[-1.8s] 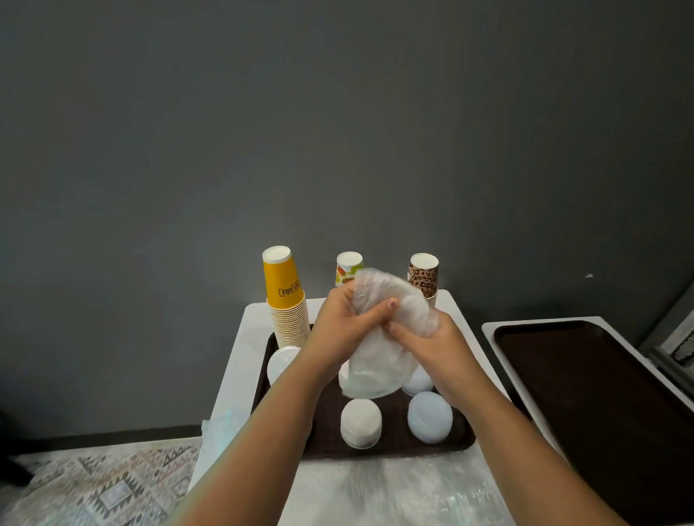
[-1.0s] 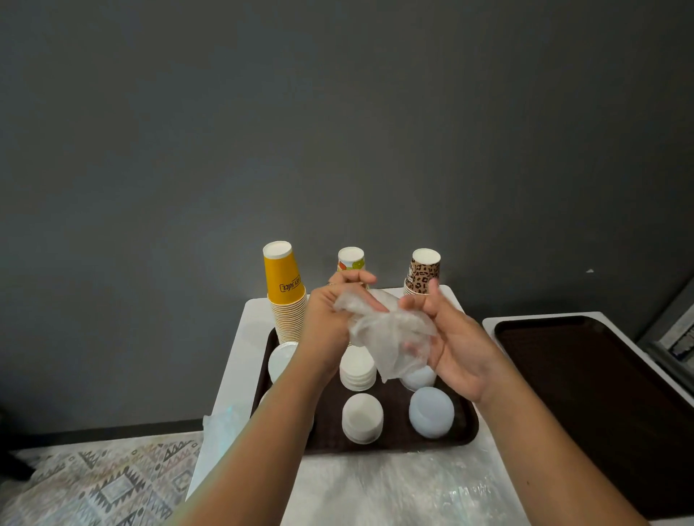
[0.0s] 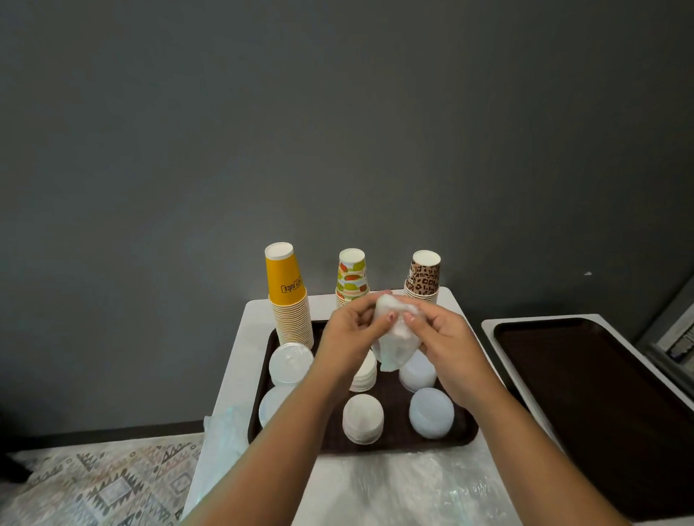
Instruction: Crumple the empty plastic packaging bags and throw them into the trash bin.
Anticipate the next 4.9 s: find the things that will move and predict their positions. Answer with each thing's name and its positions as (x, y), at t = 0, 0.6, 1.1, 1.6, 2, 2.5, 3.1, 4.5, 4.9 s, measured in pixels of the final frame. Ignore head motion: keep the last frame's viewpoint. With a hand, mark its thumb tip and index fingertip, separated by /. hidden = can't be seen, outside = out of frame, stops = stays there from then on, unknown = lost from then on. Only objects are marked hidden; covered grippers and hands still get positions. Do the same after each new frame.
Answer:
clear plastic bag: (396, 329) (396, 303) (410, 334) (503, 384) (612, 459) outside outside hidden hidden
clear plastic bag: (401, 488) (401, 488) (401, 488) (401, 488) (401, 488) (401, 488) (401, 488) (401, 488) (417, 525)
left hand: (392, 317)/(394, 295) (391, 313)/(377, 316) (398, 314)/(388, 309) (495, 385)/(497, 369) (606, 460)/(611, 447) outside outside (445, 485)/(434, 455) (438, 508)/(416, 442)
right hand: (402, 313)/(387, 296) (391, 317)/(399, 288) (422, 317)/(411, 309) (511, 362)/(538, 354) (604, 469)/(616, 439) outside outside (441, 518)/(427, 459) (443, 456)/(434, 457)

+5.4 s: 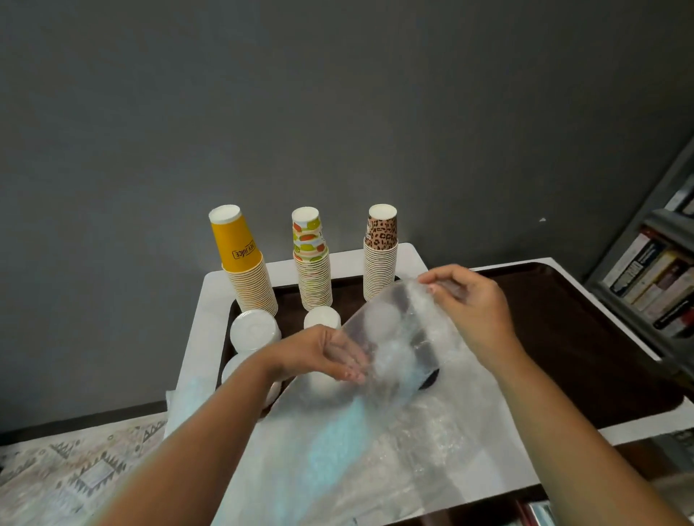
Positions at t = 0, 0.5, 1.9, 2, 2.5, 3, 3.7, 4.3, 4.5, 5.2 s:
clear plastic bag: (352, 401) (359, 303) (380, 265) (377, 257) (358, 278) (373, 305) (366, 272) (376, 281) (374, 289) (387, 305)
left hand: (351, 377)/(368, 362) (344, 275)/(347, 277) (359, 269)/(367, 251) (357, 273)/(366, 244) (345, 267)/(346, 271) (315, 267)/(336, 268) (368, 262)/(369, 258) (355, 282)/(367, 270) (359, 278)/(368, 275) (381, 314)/(400, 290)
right hand: (428, 288)/(420, 282) (458, 261)/(451, 254) (403, 265)/(402, 243) (408, 260)/(406, 237) (429, 234)/(393, 233) (405, 292)/(387, 267) (377, 279)/(376, 260) (392, 281)/(394, 274) (411, 265)/(391, 267) (409, 297)/(384, 268)

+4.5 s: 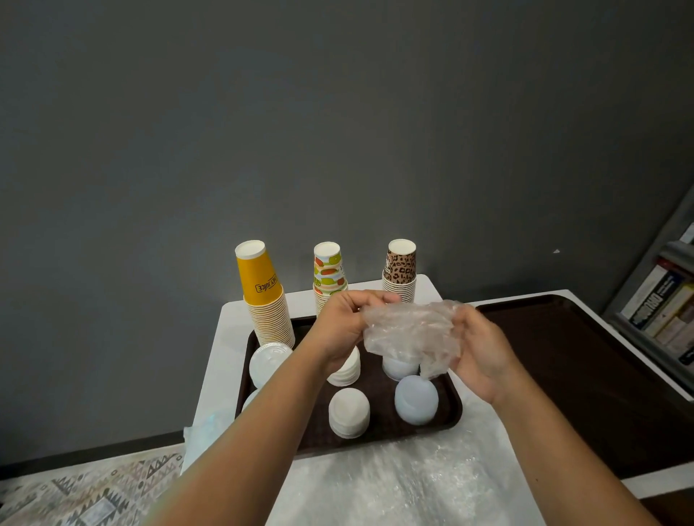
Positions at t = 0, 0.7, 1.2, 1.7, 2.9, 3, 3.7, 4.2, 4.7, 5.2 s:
clear plastic bag: (412, 335) (424, 350) (436, 341) (459, 338) outside outside hidden hidden hidden hidden
clear plastic bag: (410, 483) (410, 483) (410, 483) (410, 483) (410, 483) (410, 483) (410, 483) (410, 483) (410, 483) (430, 493)
left hand: (388, 318)/(398, 317) (413, 357)/(431, 331) (426, 333)/(445, 294) (446, 327)/(443, 320) outside outside outside (584, 476)/(596, 466) (440, 464)/(438, 441) (431, 481)/(412, 402)
right hand: (440, 306)/(421, 309) (438, 339)/(414, 309) (435, 330)/(423, 322) (476, 328)/(462, 314) outside outside outside (617, 498)/(606, 488) (467, 471)/(475, 441) (453, 422)/(458, 426)

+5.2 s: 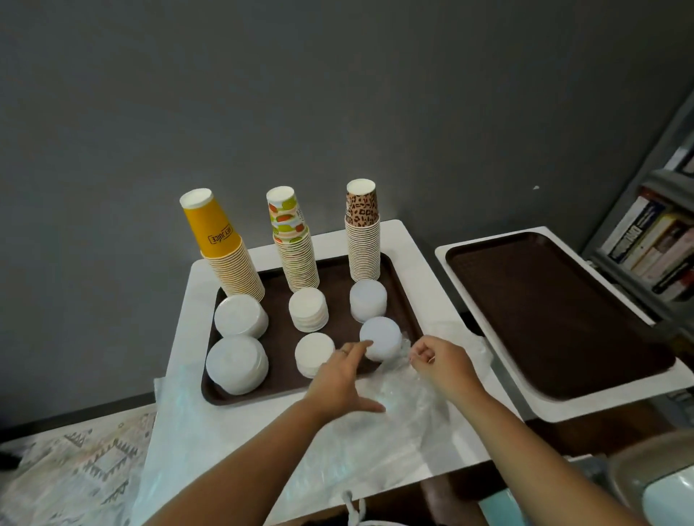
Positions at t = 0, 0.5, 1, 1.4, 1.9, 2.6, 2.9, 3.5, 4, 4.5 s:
clear plastic bag: (374, 418) (358, 382) (369, 304) (364, 259) (352, 266) (363, 263) (359, 286) (365, 300) (369, 274) (377, 268)
left hand: (387, 409)/(371, 340) (350, 377)/(354, 328) (310, 296)/(321, 288) (319, 174)/(318, 167) (302, 180)/(303, 179) (327, 255)/(333, 238) (320, 261)/(319, 249) (298, 262)/(308, 269) (339, 257)/(341, 249) (344, 267)/(351, 246)
right hand: (408, 355)/(413, 359) (390, 302)/(394, 308) (460, 211)/(454, 216) (378, 273)/(374, 266) (367, 250)/(372, 214) (369, 261)/(366, 235) (363, 259)/(371, 256) (377, 275)/(377, 252) (380, 251)/(409, 221) (370, 263)/(367, 243)

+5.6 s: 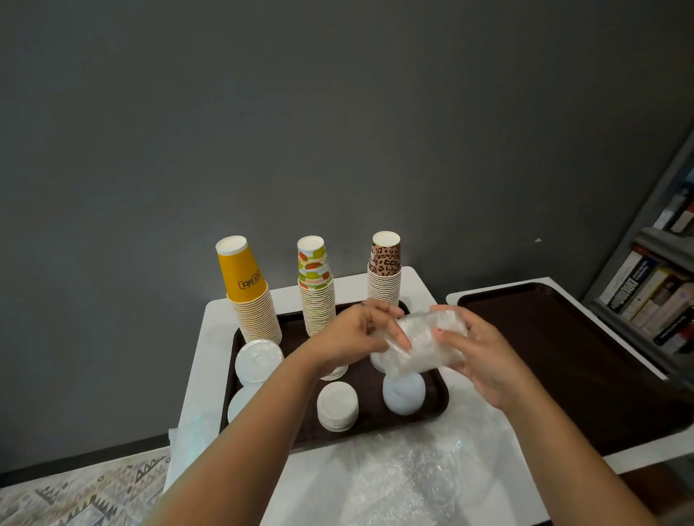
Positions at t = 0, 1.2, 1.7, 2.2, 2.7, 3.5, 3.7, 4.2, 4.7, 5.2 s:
clear plastic bag: (421, 341) (481, 366) (623, 445) outside outside hidden hidden hidden hidden hidden
clear plastic bag: (399, 475) (399, 475) (399, 475) (399, 475) (399, 475) (399, 475) (399, 475) (399, 475) (407, 445) (393, 361)
left hand: (384, 347)/(412, 344) (469, 361)/(480, 345) (597, 433)/(600, 419) outside outside (574, 446)/(581, 441) (500, 437)/(504, 422) (416, 493)/(402, 431) (401, 450)/(398, 392) (363, 370)/(372, 357)
right hand: (433, 330)/(427, 310) (480, 345)/(484, 331) (631, 455)/(640, 421) outside outside (593, 458)/(584, 448) (520, 442)/(513, 428) (441, 462)/(441, 430) (434, 386)/(428, 386) (484, 285)/(478, 282)

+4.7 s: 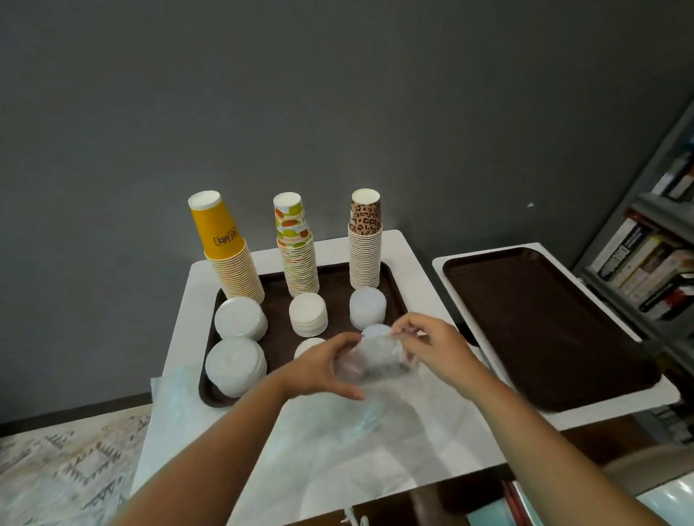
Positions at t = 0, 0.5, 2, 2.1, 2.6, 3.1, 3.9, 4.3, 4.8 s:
clear plastic bag: (369, 390) (351, 309) (357, 261) (352, 260) (357, 281) (363, 272) (358, 282) (372, 293) (392, 290)
left hand: (364, 395)/(367, 344) (321, 317)/(330, 305) (348, 263)/(350, 248) (343, 259)/(347, 241) (340, 261)/(339, 258) (353, 238)/(347, 240) (354, 277)/(358, 267) (346, 292)/(371, 292) (390, 300)/(395, 274)
right hand: (398, 337)/(391, 336) (452, 237)/(444, 234) (372, 259)/(373, 235) (372, 266)/(372, 237) (402, 245)/(380, 244) (385, 266)/(399, 237) (385, 284)/(378, 270) (395, 278)/(390, 266) (407, 271)/(400, 260)

